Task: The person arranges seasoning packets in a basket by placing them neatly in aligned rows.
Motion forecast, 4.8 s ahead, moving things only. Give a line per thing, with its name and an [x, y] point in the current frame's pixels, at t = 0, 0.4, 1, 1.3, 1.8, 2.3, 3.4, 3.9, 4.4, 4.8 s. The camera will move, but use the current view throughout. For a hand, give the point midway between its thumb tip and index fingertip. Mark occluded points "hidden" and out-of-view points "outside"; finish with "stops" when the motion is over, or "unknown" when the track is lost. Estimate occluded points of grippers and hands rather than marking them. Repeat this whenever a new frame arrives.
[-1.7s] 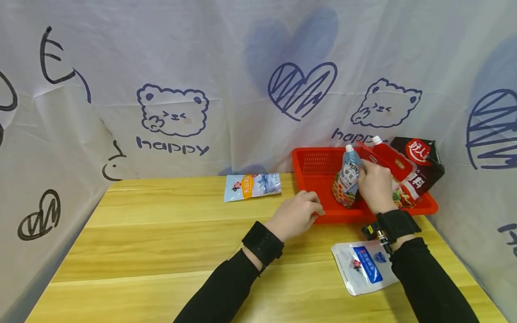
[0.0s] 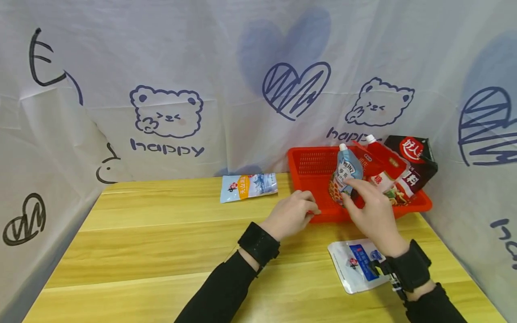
light blue and orange salt pouch: [249, 187] [249, 187] [249, 187] [249, 187] [253, 183] [253, 184] [245, 189] [247, 185] [251, 191] [251, 203]
left hand: [311, 212] [311, 213] [300, 199] [280, 181] [264, 183] [259, 185] [245, 187] [243, 183] [247, 189] [252, 201]
right hand: [337, 187] [323, 208] [323, 209] [323, 209] [323, 210] [323, 209] [322, 209] [316, 196] [284, 191] [274, 191]

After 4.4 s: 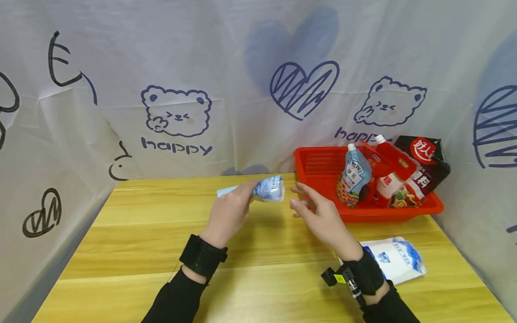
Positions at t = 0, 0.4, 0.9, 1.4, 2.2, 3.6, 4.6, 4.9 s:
light blue and orange salt pouch: [256, 190] [256, 202] [257, 201] [262, 195] [258, 196] [262, 219] [262, 217] [263, 209]
left hand: [253, 188] [258, 200] [262, 204] [242, 184] [244, 198] [255, 213] [252, 201] [248, 196]
right hand: [290, 191] [281, 191] [281, 195] [289, 189] [287, 190] [266, 214] [270, 213] [274, 208]

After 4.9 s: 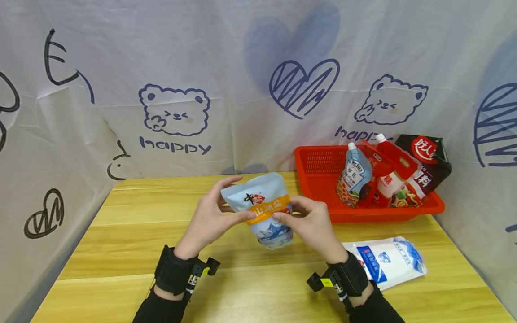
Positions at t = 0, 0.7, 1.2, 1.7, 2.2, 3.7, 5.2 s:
light blue and orange salt pouch: [263, 210] [277, 196] [275, 198] [275, 205] [279, 224] [322, 163] [335, 175]
left hand: [248, 195] [267, 213] [267, 214] [262, 219] [262, 229] [275, 184] [302, 189]
right hand: [273, 208] [283, 197] [279, 197] [297, 186] [287, 208] [331, 146] [337, 163]

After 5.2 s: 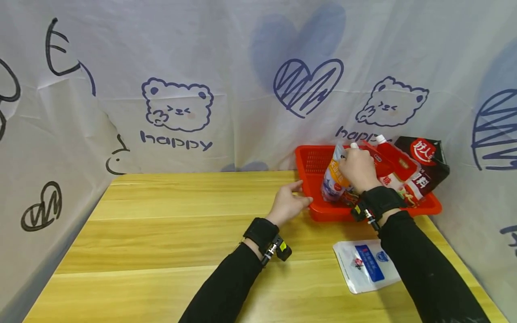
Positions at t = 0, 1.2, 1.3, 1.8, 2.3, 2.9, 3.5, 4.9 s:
white and blue salt pouch: [376, 263] [376, 263] [376, 263] [376, 263] [379, 264] [380, 263] [372, 258] [323, 206]
left hand: [303, 188] [303, 187] [303, 188] [304, 188] [303, 187] [304, 187] [304, 187] [278, 186]
right hand: [338, 163] [352, 200] [352, 210] [358, 253] [365, 260] [366, 257] [358, 249] [315, 201]

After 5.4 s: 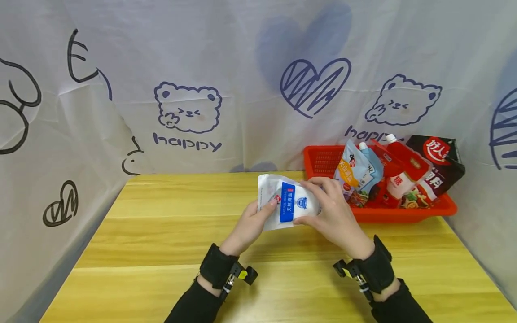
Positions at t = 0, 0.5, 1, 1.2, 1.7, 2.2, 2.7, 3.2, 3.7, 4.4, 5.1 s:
white and blue salt pouch: [295, 203] [287, 202] [281, 208] [278, 215] [278, 225] [277, 216] [279, 204] [278, 201] [278, 203] [284, 217] [322, 176]
left hand: [277, 195] [269, 196] [266, 197] [268, 203] [271, 208] [262, 198] [271, 202] [268, 201] [263, 202] [271, 208] [278, 178]
right hand: [294, 201] [288, 199] [289, 195] [284, 200] [282, 210] [288, 203] [295, 194] [294, 195] [300, 190] [291, 207] [332, 162]

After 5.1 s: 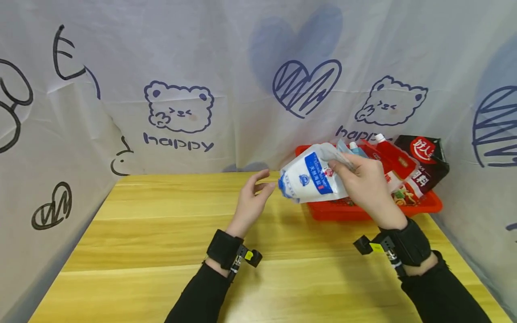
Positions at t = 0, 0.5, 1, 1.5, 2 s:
white and blue salt pouch: [313, 175] [332, 154] [327, 166] [321, 172] [321, 173]
left hand: [270, 177] [292, 182] [302, 190] stops
right hand: [323, 161] [338, 140] [327, 150] [320, 157] [318, 155]

